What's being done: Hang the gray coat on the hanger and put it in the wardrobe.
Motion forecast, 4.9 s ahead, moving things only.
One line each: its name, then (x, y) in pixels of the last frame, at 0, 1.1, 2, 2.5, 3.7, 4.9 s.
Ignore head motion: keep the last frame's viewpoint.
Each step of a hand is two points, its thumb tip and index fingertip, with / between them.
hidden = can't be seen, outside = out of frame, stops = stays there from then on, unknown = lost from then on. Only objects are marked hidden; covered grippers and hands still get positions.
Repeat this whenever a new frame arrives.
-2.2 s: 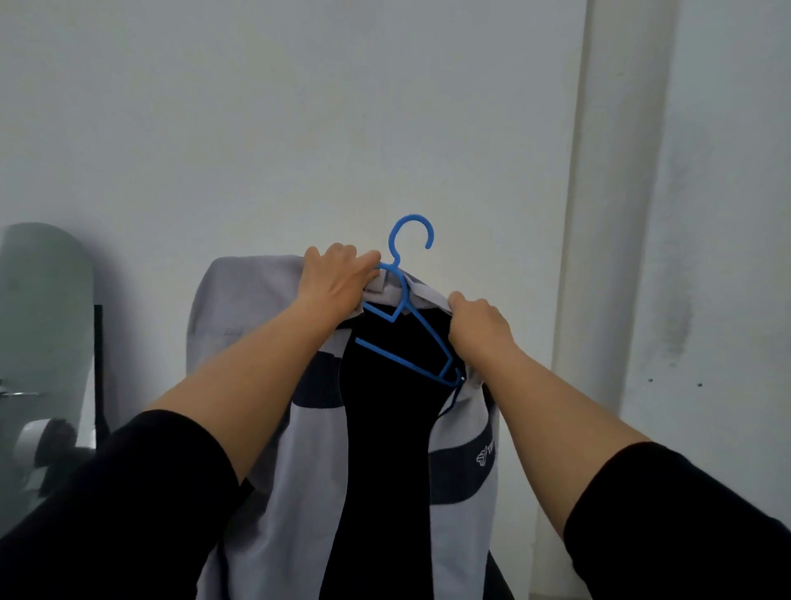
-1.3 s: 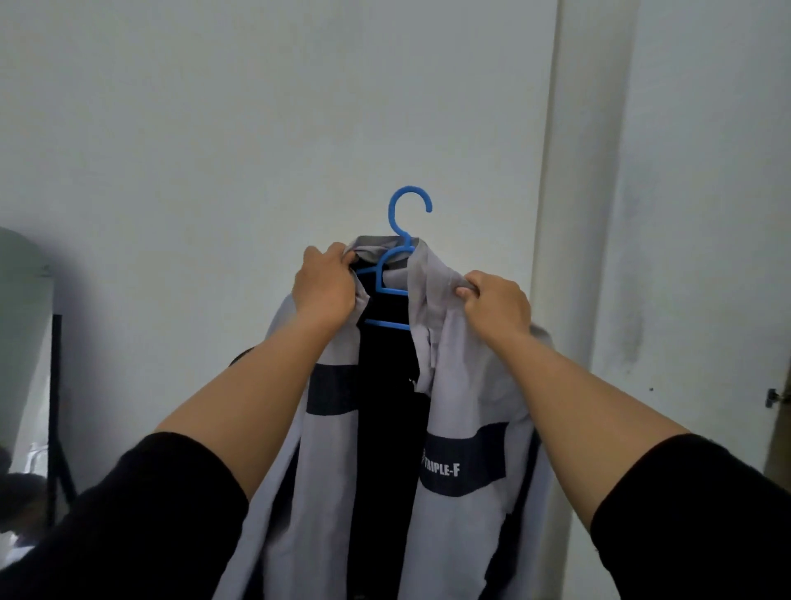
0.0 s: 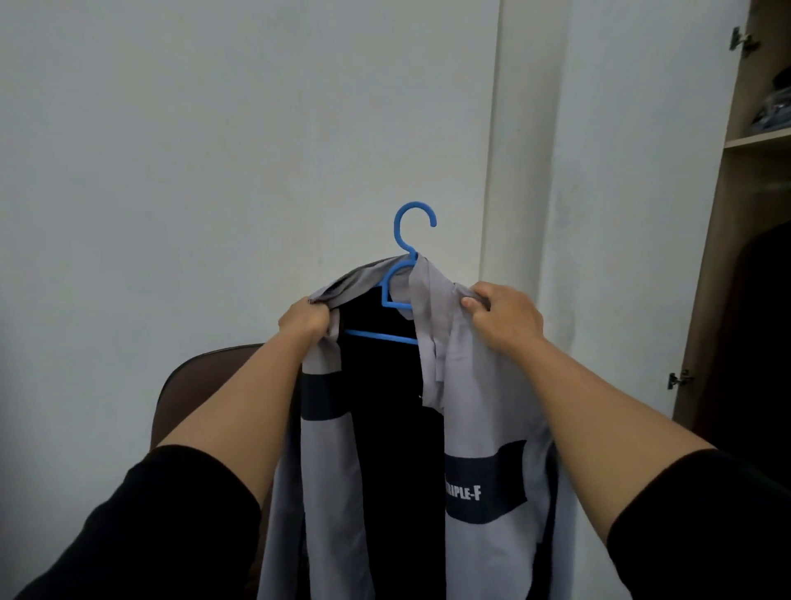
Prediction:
gray coat with navy stripe: (414, 433) (579, 410) (717, 375) (691, 334) (789, 285) (768, 336)
blue plastic hanger: (408, 265) (595, 247) (741, 259) (743, 230) outside outside
left hand: (315, 312)/(323, 316) (550, 261)/(529, 275) (656, 273)/(643, 284) (673, 251)/(666, 253) (785, 218)/(787, 207) (704, 263)/(706, 254)
right hand: (470, 294)/(477, 312) (652, 291)/(650, 303) (751, 260)/(761, 266) (720, 234)/(728, 241) outside (789, 253)/outside

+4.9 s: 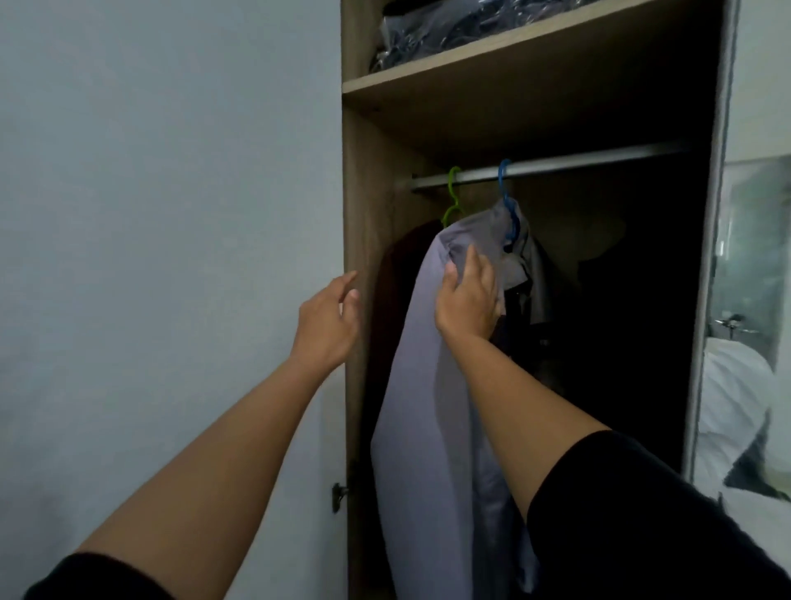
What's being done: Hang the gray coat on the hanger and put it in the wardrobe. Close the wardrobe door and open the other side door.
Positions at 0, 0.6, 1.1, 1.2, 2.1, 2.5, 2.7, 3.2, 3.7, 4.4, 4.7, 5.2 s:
gray coat with navy stripe: (451, 408) (428, 504) (428, 504) (428, 504) (428, 504) hidden hidden hidden hidden hidden hidden hidden
white wardrobe door: (173, 328) (173, 328) (173, 328) (186, 413) (344, 531) (483, 462) (488, 399) (485, 381) outside stops
left hand: (353, 289)/(354, 270) (5, 308)/(22, 264) outside outside (360, 415)/(287, 276) (712, 387)/(647, 245) (710, 369)/(686, 251) (698, 330)/(686, 264) unknown
right hand: (454, 265)/(476, 245) (201, 458)/(219, 390) outside outside outside outside outside/(671, 590) (686, 592)/(660, 505) unknown

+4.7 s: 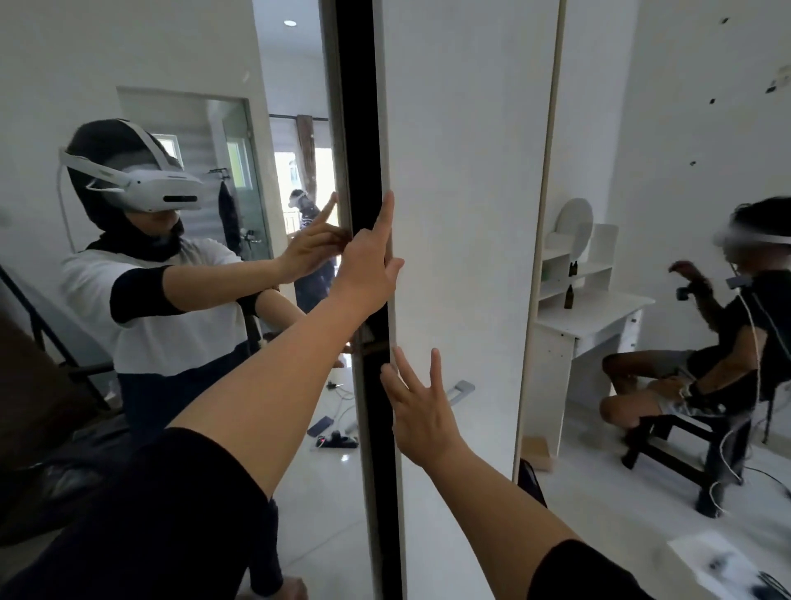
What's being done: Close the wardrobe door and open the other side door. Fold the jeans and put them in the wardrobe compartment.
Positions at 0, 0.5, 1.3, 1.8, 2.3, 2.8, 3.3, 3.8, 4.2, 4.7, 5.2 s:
white wardrobe door: (463, 278) (534, 338) (720, 293) (746, 321) (746, 321) (746, 321) hidden hidden hidden hidden hidden
left hand: (400, 257)/(381, 187) (559, 275)/(530, 221) outside/(788, 187) (766, 234)/(721, 206) (491, 346)/(475, 336) outside unknown
right hand: (397, 417)/(396, 382) (520, 464)/(518, 423) (787, 443)/(765, 395) (735, 383)/(736, 356) (614, 358)/(592, 357) (505, 442)/(470, 446) unknown

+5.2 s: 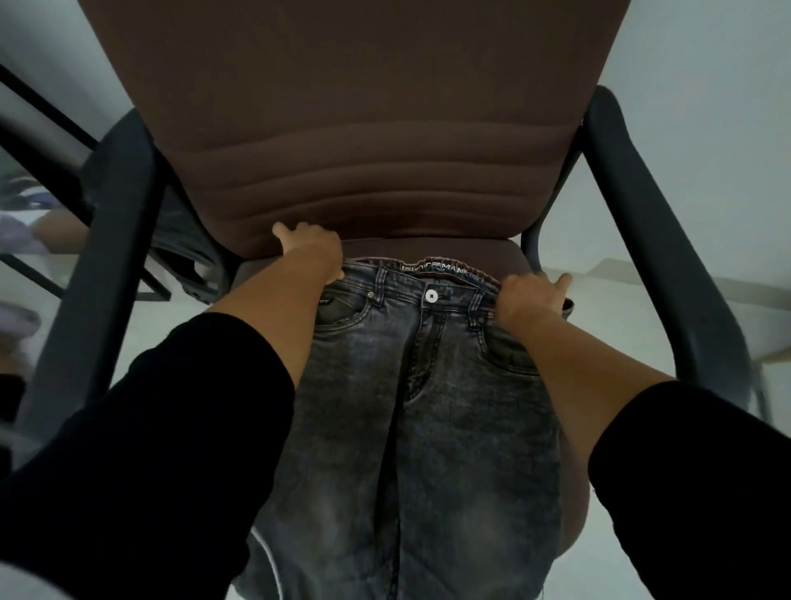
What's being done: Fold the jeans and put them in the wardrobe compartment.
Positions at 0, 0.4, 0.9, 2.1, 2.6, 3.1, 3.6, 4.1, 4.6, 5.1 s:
dark gray jeans: (408, 421) (397, 499) hidden hidden hidden hidden hidden hidden hidden hidden
left hand: (341, 272)/(319, 252) (302, 269)/(288, 229) unknown
right hand: (512, 296)/(514, 285) (561, 326)/(575, 310) unknown

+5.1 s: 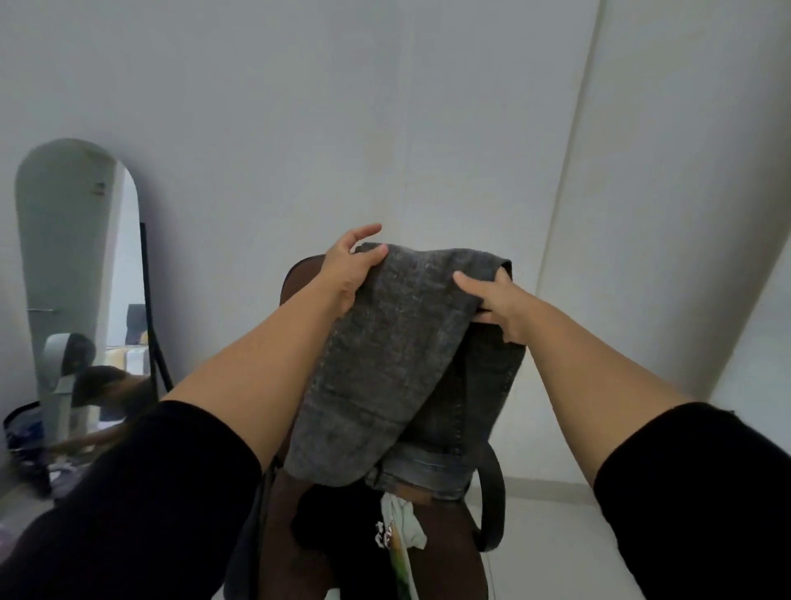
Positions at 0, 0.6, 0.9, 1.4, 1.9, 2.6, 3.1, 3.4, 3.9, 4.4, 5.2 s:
dark gray jeans: (408, 365) (364, 419) (372, 430) (371, 409) (379, 442) (398, 403) (373, 410) (359, 410) (369, 417) (391, 460) (392, 512)
left hand: (386, 249)/(382, 229) (351, 248)/(350, 225) (341, 249)/(338, 233) (342, 251)/(358, 239) (338, 288)/(344, 263) (351, 269)/(368, 248) (350, 275)/(352, 248) (341, 285)/(351, 258) (329, 296)/(333, 291) (354, 379)/(351, 377) (348, 532)/(345, 521)
right hand: (452, 276)/(473, 269) (429, 291)/(435, 285) (442, 276)/(442, 281) (456, 276)/(455, 278) (451, 315)/(447, 315) (432, 332)/(450, 290) (423, 303)/(432, 303) (426, 315)/(432, 305) (415, 328)/(413, 322) (416, 387)/(419, 385) (425, 535)/(429, 531)

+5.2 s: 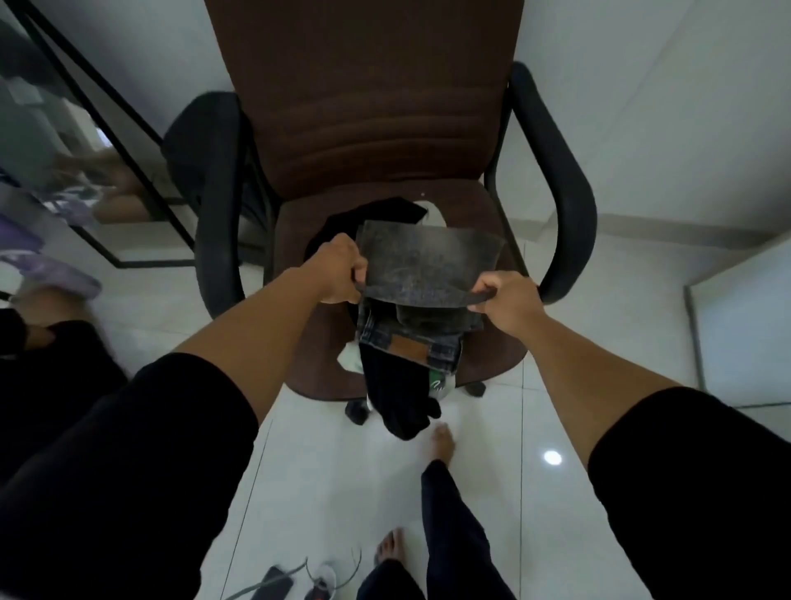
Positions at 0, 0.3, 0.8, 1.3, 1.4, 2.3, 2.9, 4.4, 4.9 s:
dark gray jeans: (424, 278) (422, 299) (417, 290) (437, 277) (451, 251) hidden hidden outside outside
left hand: (361, 300)/(356, 285) (383, 323)/(362, 337) (379, 324)/(332, 303) (374, 307)/(345, 280) (376, 283)/(345, 251) unknown
right hand: (469, 308)/(475, 305) (459, 347)/(453, 335) (450, 292)/(462, 292) (469, 302)/(474, 292) (489, 290)/(493, 276) unknown

